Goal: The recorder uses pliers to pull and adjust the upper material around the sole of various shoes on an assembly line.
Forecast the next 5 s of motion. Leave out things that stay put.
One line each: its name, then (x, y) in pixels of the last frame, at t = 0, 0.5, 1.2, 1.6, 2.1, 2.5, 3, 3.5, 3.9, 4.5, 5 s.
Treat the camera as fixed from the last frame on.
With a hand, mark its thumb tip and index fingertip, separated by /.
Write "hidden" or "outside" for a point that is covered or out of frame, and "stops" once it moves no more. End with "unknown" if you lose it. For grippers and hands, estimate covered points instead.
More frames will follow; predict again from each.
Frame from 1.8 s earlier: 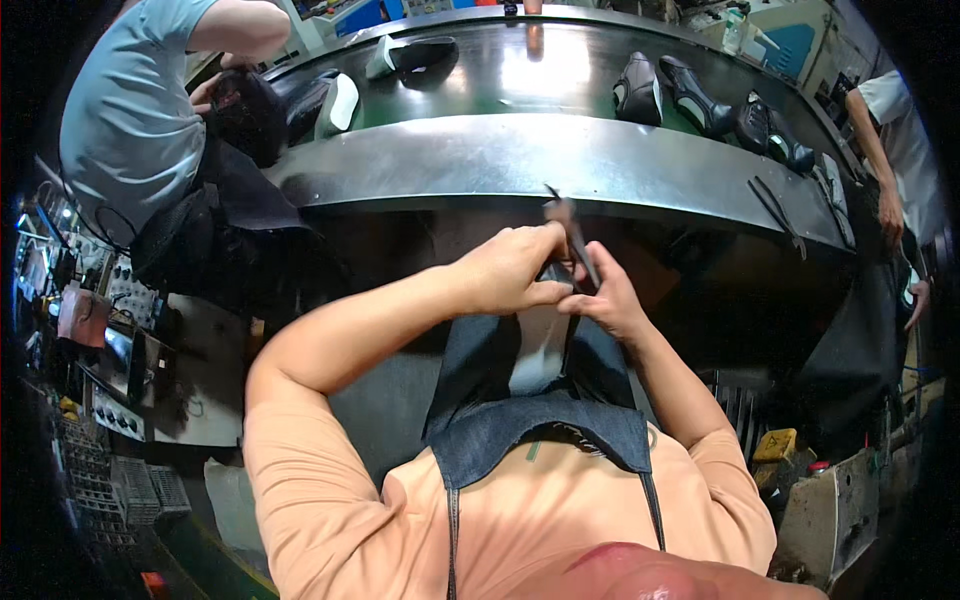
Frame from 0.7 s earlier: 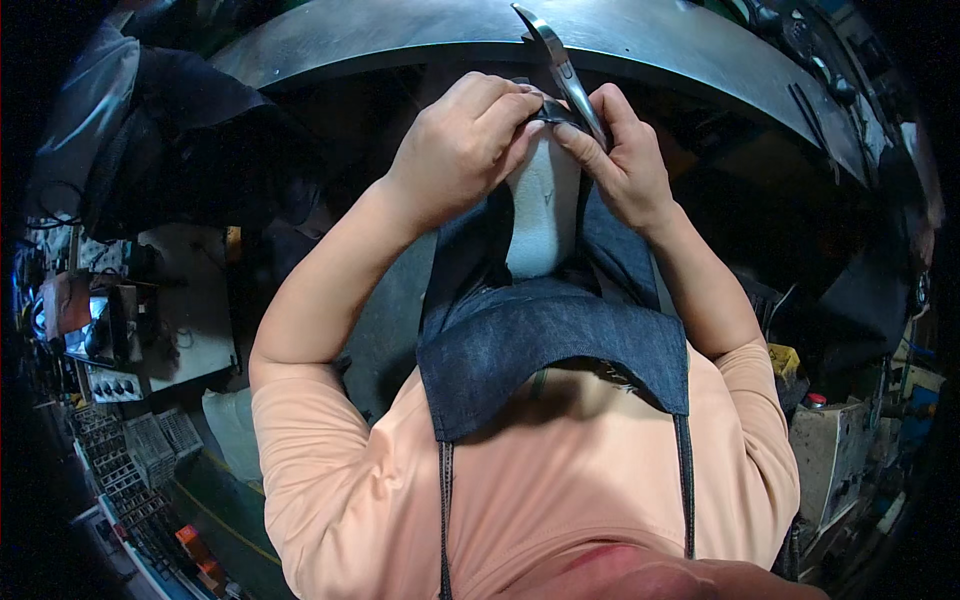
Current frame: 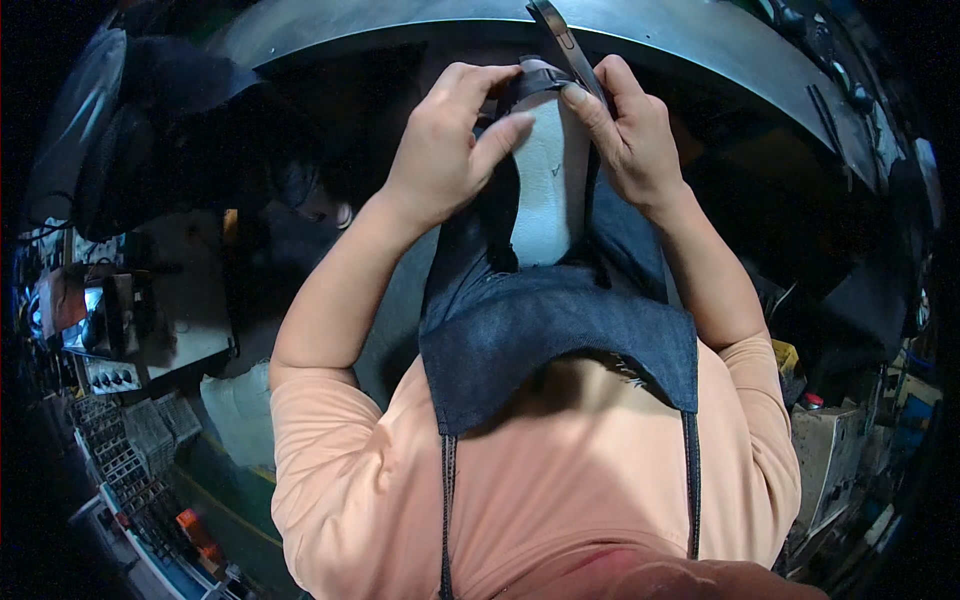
metal lasting pliers: (570, 48) (576, 50) (600, 88) (596, 89) (611, 129) (610, 130) (613, 140) (610, 134) (609, 132) (603, 145) (598, 150)
black shoe with white insole: (547, 168) (540, 166) (542, 165) (536, 165) (552, 168) (554, 169) (554, 169) (552, 169) (557, 177) (571, 181) (574, 179)
left hand: (523, 109)/(516, 83) (525, 133)/(515, 89) (521, 194)/(506, 129) (539, 113)/(521, 53) (552, 114)/(533, 59) (557, 118)/(540, 61) (555, 124)/(550, 72) (560, 129)/(552, 71) (569, 140)/(535, 78) (558, 167)/(530, 138) (559, 170)/(532, 140)
right hand: (566, 96)/(591, 97) (567, 86)/(587, 88) (567, 135)/(598, 122) (584, 152)/(609, 145) (638, 217)/(617, 181) (622, 198)/(619, 185) (628, 216)/(611, 194) (622, 197)/(617, 186) (604, 185)/(603, 176) (635, 185)/(623, 175) (640, 182)/(627, 171)

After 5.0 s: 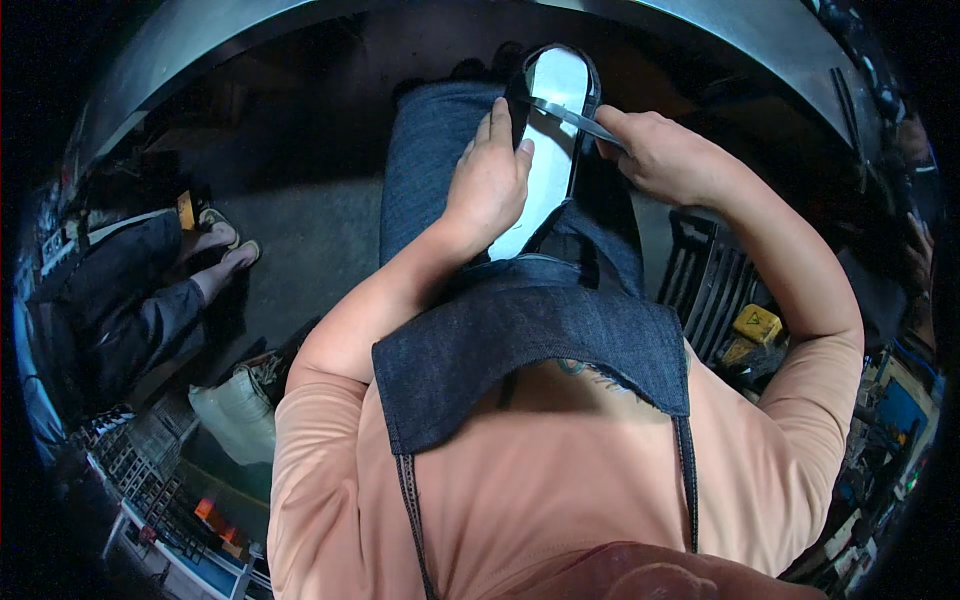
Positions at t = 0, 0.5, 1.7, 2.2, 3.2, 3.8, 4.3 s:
metal lasting pliers: (573, 120) (574, 129) (588, 148) (565, 195) (568, 176) (551, 196) (549, 177)
left hand: (525, 144)/(492, 106) (518, 132)/(480, 104) (534, 205)/(483, 129) (528, 214)/(484, 134) (537, 231)/(488, 134) (529, 235)/(495, 138) (523, 234)/(493, 137)
right hand: (625, 161)/(608, 146) (612, 151)/(604, 137) (620, 218)/(604, 200) (612, 239)/(594, 226) (598, 225)/(595, 215) (600, 226)/(588, 222) (588, 212)/(580, 210)

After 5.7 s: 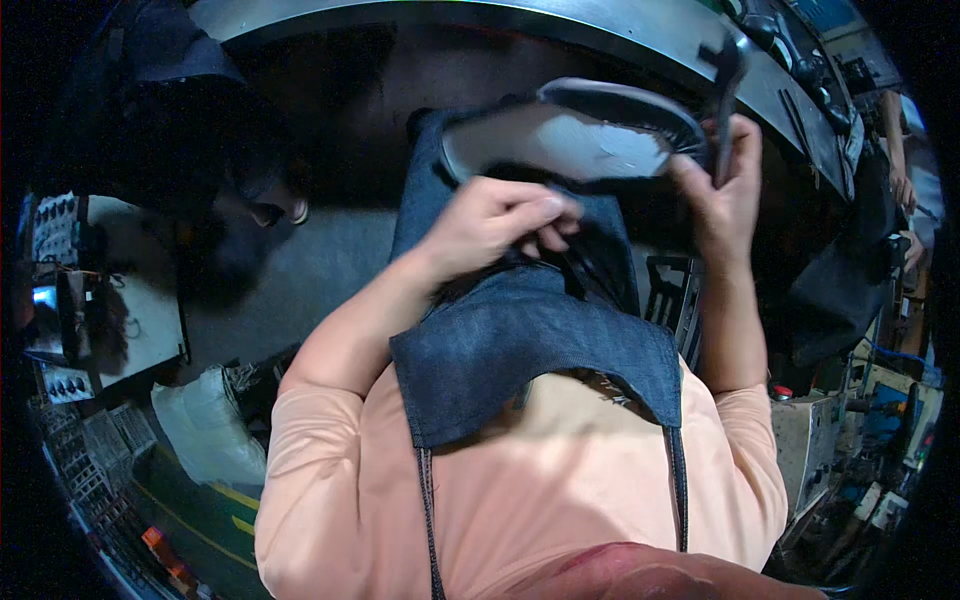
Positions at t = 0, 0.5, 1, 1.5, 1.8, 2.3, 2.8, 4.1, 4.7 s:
metal lasting pliers: (726, 97) (607, 98) (591, 164) (573, 185) (568, 190) (564, 189) (589, 194) (572, 143) (564, 154)
black shoe with white insole: (578, 138) (531, 166) (547, 190) (549, 175) (548, 179) (540, 174) (535, 178) stops
left hand: (558, 208)/(566, 214) (502, 120)/(498, 112) (532, 181)/(523, 159) (527, 187)/(514, 148) (535, 196)/(520, 157) (529, 155)/(515, 130) (541, 178)/(513, 138) (542, 154)/(516, 122) (530, 108)/(533, 109)
right hand: (672, 161)/(709, 126) (606, 150)/(615, 126) (615, 223)/(593, 192) (614, 220)/(591, 199) (602, 220)/(596, 201) (597, 214)/(590, 196) (616, 241)/(607, 225) (608, 184)/(591, 172) (587, 186)/(584, 178)

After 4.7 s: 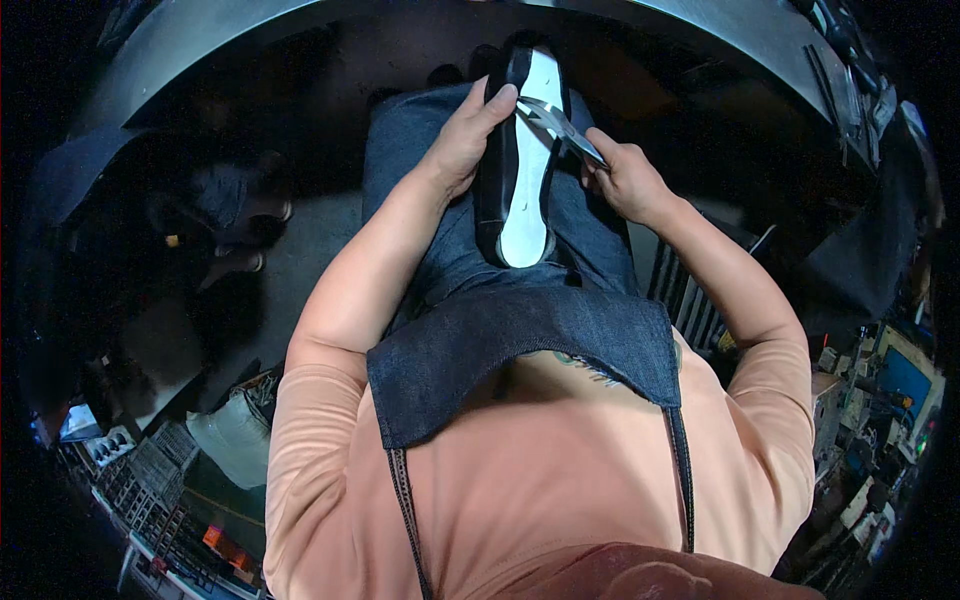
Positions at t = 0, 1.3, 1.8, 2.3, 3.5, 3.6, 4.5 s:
metal lasting pliers: (562, 129) (540, 130) (550, 118) (611, 138) (528, 136) (528, 137) (556, 83)
black shoe with white insole: (525, 150) (526, 149) (530, 142) (493, 129) outside stops
left hand: (514, 88)/(520, 79) (534, 164)/(508, 96) (539, 158)/(509, 91) (488, 195)/(485, 132) outside outside (246, 27)/outside
right hand: (592, 166)/(588, 157) (580, 157)/(574, 158) (585, 146)/(582, 150) (620, 187)/(621, 177) (563, 168)/(561, 152) (565, 168)/(562, 151) (527, 144)/(536, 129)

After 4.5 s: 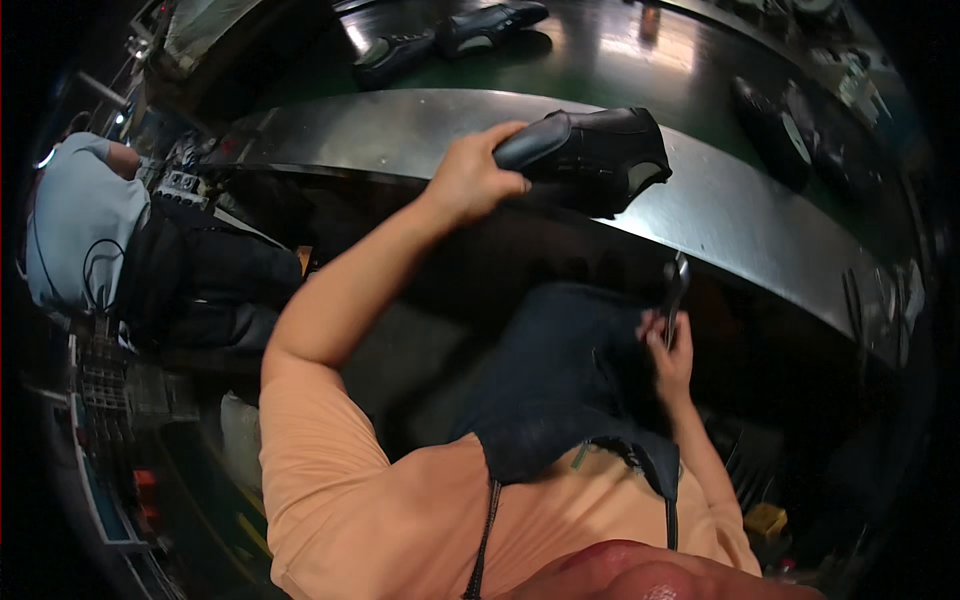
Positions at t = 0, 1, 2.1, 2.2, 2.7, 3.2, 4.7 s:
metal lasting pliers: (675, 295) (670, 305) (685, 337) (668, 372) (668, 358) (662, 356) (647, 328)
black shoe with white insole: (582, 159) (616, 403) (611, 422) (610, 416) (614, 418) (615, 415) (611, 391)
left hand: (527, 187)/(526, 133) (616, 354)/(611, 296) (627, 346)/(638, 295) (625, 336)/(635, 289) (633, 344)/(645, 293) (631, 331)/(642, 289) (624, 322)/(635, 286)
right hand: (647, 333)/(655, 324) (610, 386)/(657, 330) (659, 401)/(666, 367) (655, 438)/(655, 412) (660, 403)/(660, 404) (656, 409)/(651, 393) (635, 358)/(643, 352)

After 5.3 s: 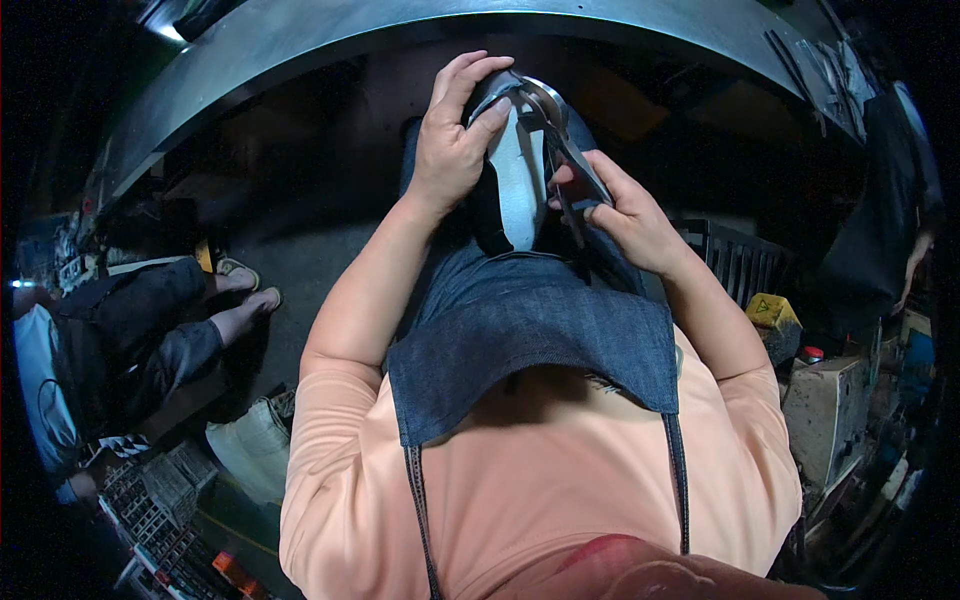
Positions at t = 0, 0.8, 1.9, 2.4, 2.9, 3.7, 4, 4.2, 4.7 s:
metal lasting pliers: (564, 142) (543, 113) (540, 120) (548, 135) (576, 115) (548, 148) (548, 190) (541, 188) (540, 185)
left hand: (509, 108)/(508, 66) (501, 136)/(453, 96) (503, 138)/(472, 120) (503, 132)/(472, 117) (521, 124)/(493, 111) (520, 208)/(474, 143) stops
right hand: (593, 208)/(563, 175) (558, 171)/(551, 159) (595, 140)/(572, 132) (583, 155)/(580, 151) (613, 164)/(599, 155) (584, 183)/(576, 181) (602, 223)/(575, 211) stops

